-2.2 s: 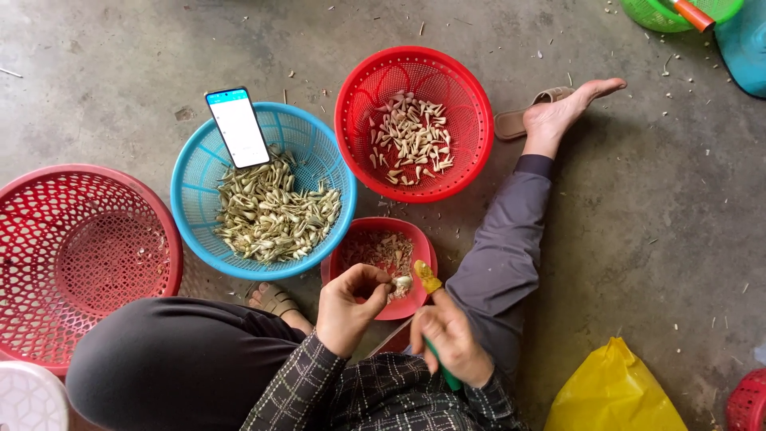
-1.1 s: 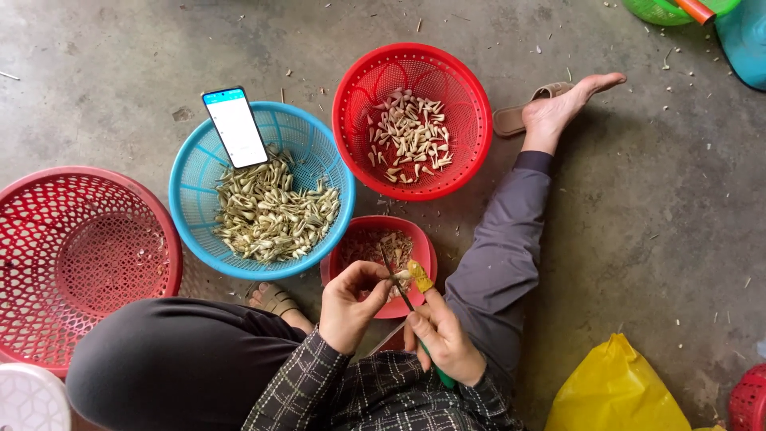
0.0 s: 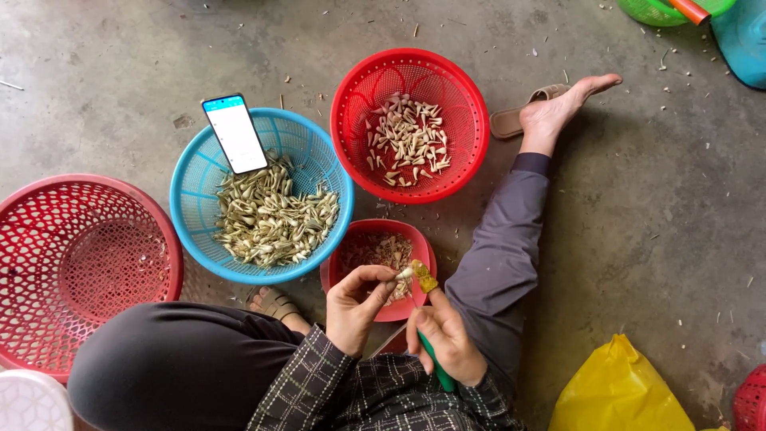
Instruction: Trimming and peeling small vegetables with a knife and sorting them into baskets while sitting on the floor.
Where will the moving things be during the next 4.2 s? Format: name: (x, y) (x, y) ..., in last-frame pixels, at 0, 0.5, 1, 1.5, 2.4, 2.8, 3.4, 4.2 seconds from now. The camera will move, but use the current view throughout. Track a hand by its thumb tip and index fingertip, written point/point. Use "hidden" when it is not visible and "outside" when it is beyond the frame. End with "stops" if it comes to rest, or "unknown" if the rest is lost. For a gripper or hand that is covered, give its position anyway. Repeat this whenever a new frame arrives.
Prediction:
green-handled knife: (420, 327) (421, 327) (431, 325) (431, 321) (418, 291) (436, 317) (444, 327) (438, 324)
small pale shallot bulb: hidden hidden hidden hidden (343, 191) (402, 269) (419, 286) (417, 287)
left hand: (391, 288)/(390, 276) (393, 292)/(393, 283) (394, 283)/(392, 269) (407, 278)/(406, 274) (342, 196)/(335, 188) (394, 271)/(400, 261) (408, 290)/(410, 286) (409, 295)/(409, 290)
right hand: (424, 313)/(418, 266) (419, 312)/(416, 268) (428, 303)/(418, 268) (424, 294)/(412, 275) (414, 279)/(405, 273) (443, 310)/(426, 261) (451, 324)/(423, 288) (444, 320)/(419, 283)

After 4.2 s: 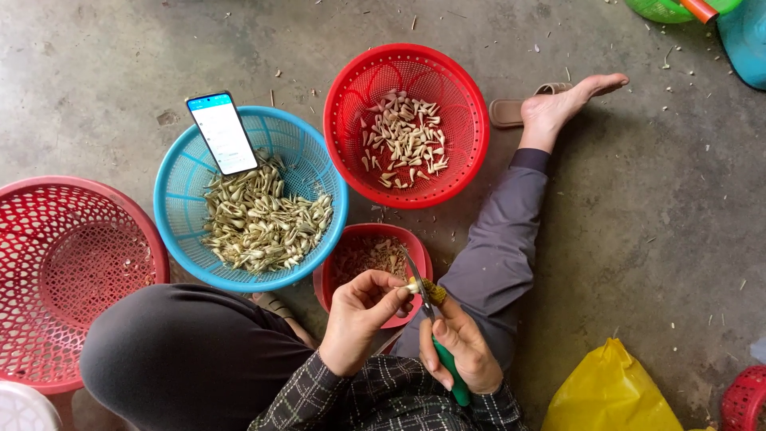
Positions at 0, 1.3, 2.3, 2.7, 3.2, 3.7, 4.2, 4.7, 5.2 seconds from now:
green-handled knife: (433, 326) (419, 321) (423, 325) (423, 327) (420, 322) (430, 322) (418, 322) (428, 329) (417, 322)
small pale shallot bulb: (412, 287) (404, 281) (405, 277) (405, 276) (401, 281) (404, 279) (397, 278) stops
left hand: (403, 295)/(404, 290) (397, 287)/(397, 273) (397, 285)/(398, 269) (395, 286)/(398, 273) (399, 287)/(396, 278) (399, 287)/(402, 272) (389, 282)/(391, 273) stops
right hand: (440, 322)/(414, 283) (417, 319)/(414, 276) (422, 314)/(408, 302) (421, 311)/(406, 285) (417, 318)/(410, 282) (433, 311)/(411, 285) (416, 317)/(412, 277) (421, 311)/(413, 275) (409, 323)/(404, 286)

